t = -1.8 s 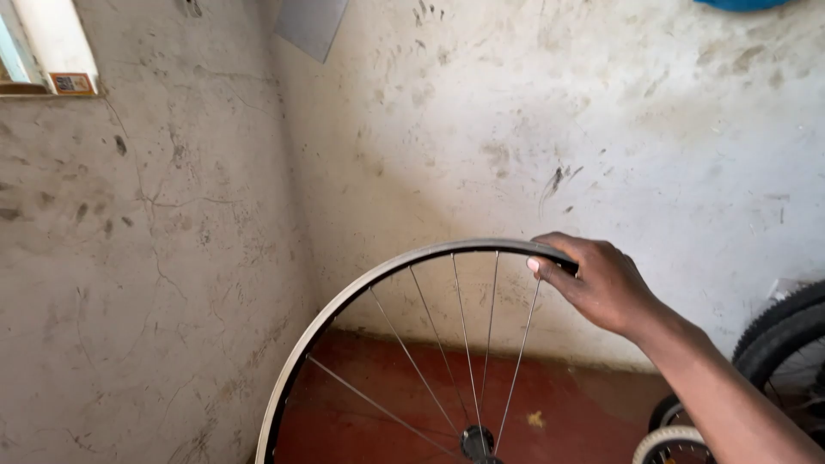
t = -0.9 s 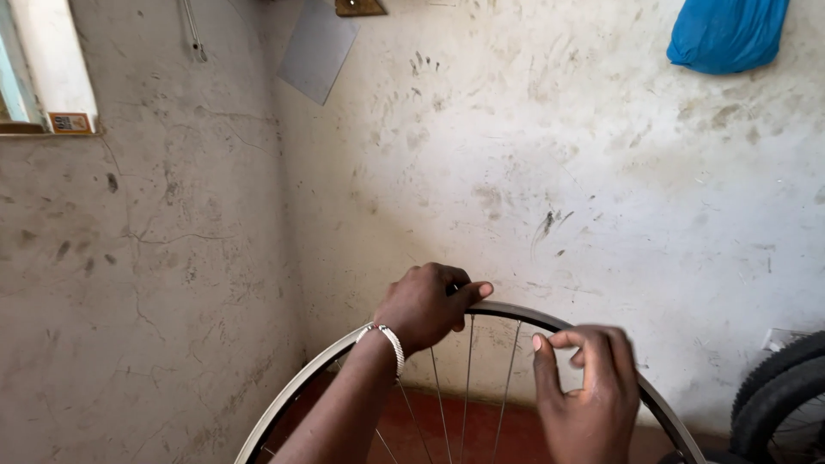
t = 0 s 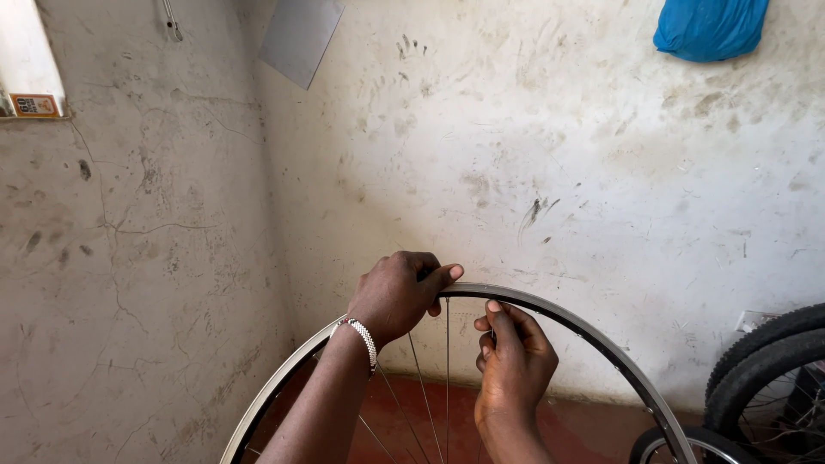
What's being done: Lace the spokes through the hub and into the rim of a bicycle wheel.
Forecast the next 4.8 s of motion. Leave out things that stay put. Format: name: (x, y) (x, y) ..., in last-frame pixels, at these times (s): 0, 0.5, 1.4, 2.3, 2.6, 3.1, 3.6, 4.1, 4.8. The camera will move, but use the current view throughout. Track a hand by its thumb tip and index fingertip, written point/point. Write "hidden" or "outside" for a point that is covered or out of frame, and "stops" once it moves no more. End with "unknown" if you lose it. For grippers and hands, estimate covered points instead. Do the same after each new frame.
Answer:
bicycle wheel with silver and black rim and wire spokes: (458, 389) (455, 390) (463, 389) (417, 399) (413, 408) (405, 398) (409, 403) (403, 409) (399, 411)
left hand: (458, 267)/(437, 302) (455, 267)/(437, 302) (463, 272)/(453, 291) (460, 315)/(485, 318) (472, 312)/(496, 316) (458, 311)/(458, 317) (458, 316)/(473, 329) (453, 318)/(475, 325) (449, 312)/(473, 331)
right hand: (491, 303)/(487, 308) (489, 305)/(491, 310) (507, 266)/(507, 286) (448, 277)/(466, 305) (454, 276)/(481, 306) (433, 280)/(472, 315) (438, 284)/(473, 328) (433, 285)/(478, 332) (434, 282)/(467, 332)

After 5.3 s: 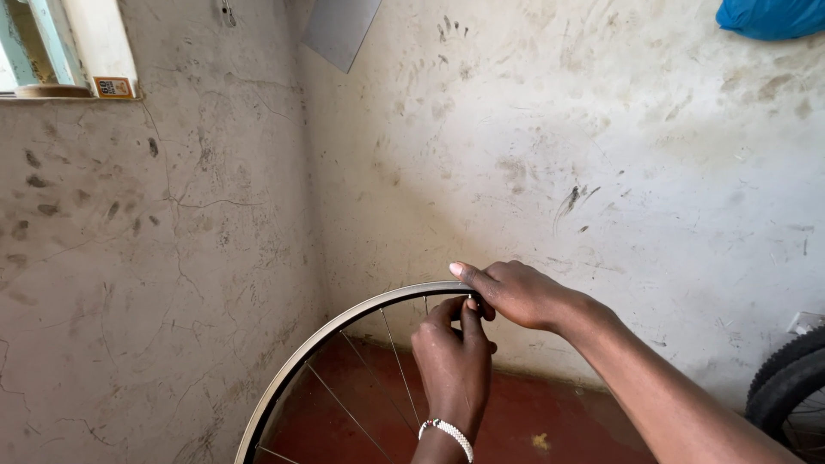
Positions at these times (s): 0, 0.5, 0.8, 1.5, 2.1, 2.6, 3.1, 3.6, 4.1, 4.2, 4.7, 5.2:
bicycle wheel with silver and black rim and wire spokes: (412, 387) (411, 389) (409, 392) (410, 402) (411, 395) (411, 398) (413, 403) (414, 404) (414, 408) (414, 404) (419, 383) (421, 392)
left hand: (465, 303)/(489, 324) (472, 303)/(469, 308) (464, 304)/(487, 313) (470, 304)/(473, 300) (463, 301)/(488, 299) (471, 306)/(478, 303) (469, 303)/(484, 302) (474, 303)/(483, 304) (474, 303)/(484, 302) (475, 302)/(482, 297) (473, 311)/(498, 316) (476, 306)/(504, 321)
right hand: (452, 265)/(488, 317) (451, 266)/(491, 314) (450, 264)/(486, 316) (452, 267)/(496, 309) (455, 260)/(494, 316) (454, 265)/(505, 303) (456, 265)/(501, 309) (459, 264)/(501, 309) (458, 265)/(507, 304) (457, 263)/(506, 305) (462, 265)/(497, 315) (475, 269)/(496, 311)

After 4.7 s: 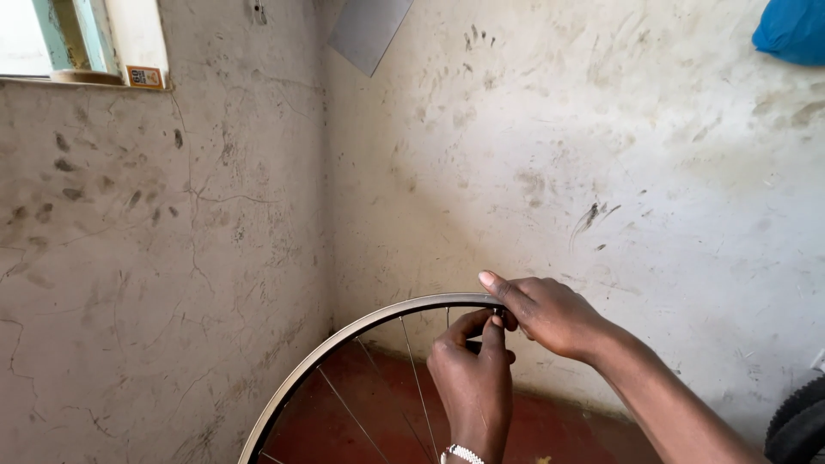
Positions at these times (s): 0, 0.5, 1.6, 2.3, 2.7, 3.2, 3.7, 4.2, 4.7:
bicycle wheel with silver and black rim and wire spokes: (431, 392) (432, 401) (448, 389) (467, 389) stops
left hand: (490, 321)/(515, 328) (493, 316)/(521, 334) (500, 323)/(499, 319) (495, 325)/(506, 322) (491, 317)/(514, 328) (497, 318)/(504, 327) (496, 324)/(523, 331) (502, 318)/(508, 327) (491, 324)/(517, 329)
right hand: (481, 274)/(513, 327) (493, 279)/(512, 323) (502, 307)/(493, 307) (509, 295)/(493, 307) stops

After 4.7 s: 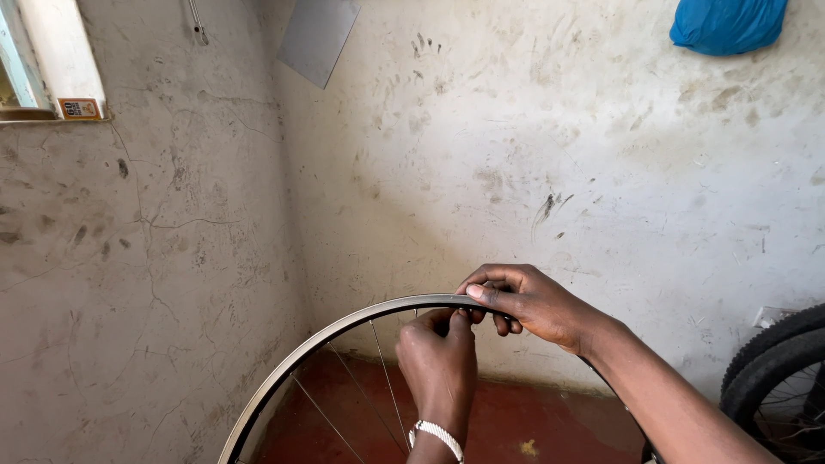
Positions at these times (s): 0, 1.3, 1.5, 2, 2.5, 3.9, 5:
bicycle wheel with silver and black rim and wire spokes: (438, 392) (435, 393) (434, 391) (434, 391) (440, 387) (455, 384) (439, 384)
left hand: (457, 322)/(482, 324) (468, 311)/(472, 316) (465, 316)/(465, 318) (460, 315)/(482, 311) (457, 330)/(475, 328) (451, 282)/(490, 327) (425, 317)/(440, 324)
right hand: (469, 290)/(458, 304) (470, 288)/(459, 302) (469, 288)/(458, 301) (471, 287)/(458, 298) (472, 285)/(457, 297) (460, 286)/(469, 302) (436, 286)/(441, 294)

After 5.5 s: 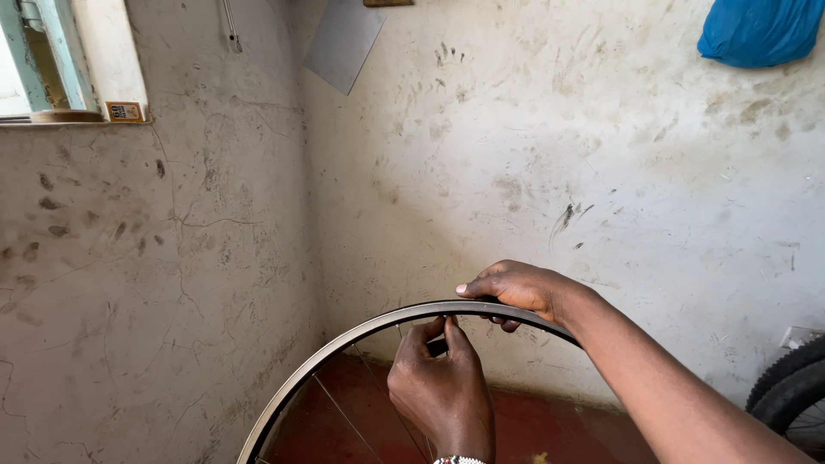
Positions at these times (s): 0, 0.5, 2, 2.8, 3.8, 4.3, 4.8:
left hand: (450, 324)/(447, 323) (429, 333)/(404, 340) (457, 326)/(452, 319) (450, 318)/(454, 324) (450, 321)/(452, 324) (459, 328)/(454, 329) (452, 323)/(455, 326)

